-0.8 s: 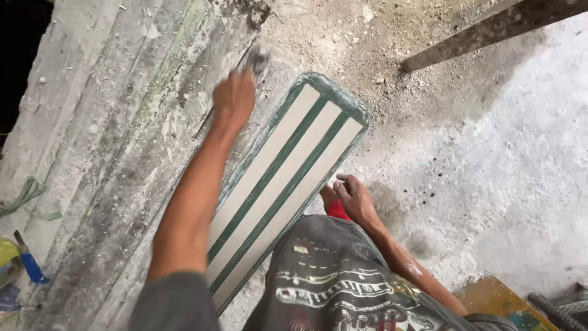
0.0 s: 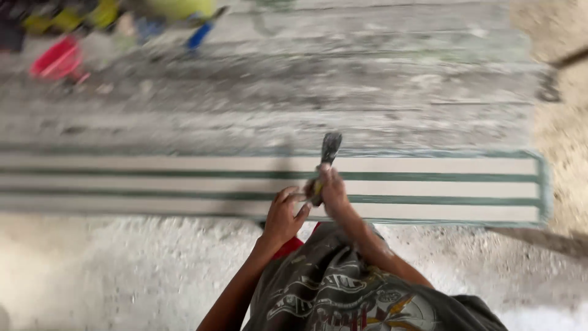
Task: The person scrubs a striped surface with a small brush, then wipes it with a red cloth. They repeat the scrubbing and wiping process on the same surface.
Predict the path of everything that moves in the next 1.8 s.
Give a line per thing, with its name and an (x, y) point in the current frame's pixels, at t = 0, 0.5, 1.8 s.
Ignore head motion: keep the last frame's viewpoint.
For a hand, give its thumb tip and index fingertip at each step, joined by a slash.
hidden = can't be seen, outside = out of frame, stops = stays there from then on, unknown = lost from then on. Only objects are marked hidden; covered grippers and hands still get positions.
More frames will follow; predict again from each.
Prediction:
metal scraper with dark handle: (325, 167) (158, 136) hidden
red plastic broom head brush: (58, 61) hidden outside
left hand: (308, 204)/(305, 194) (127, 300)/(127, 297) outside
right hand: (322, 164)/(315, 170) (165, 144)/(169, 141) outside

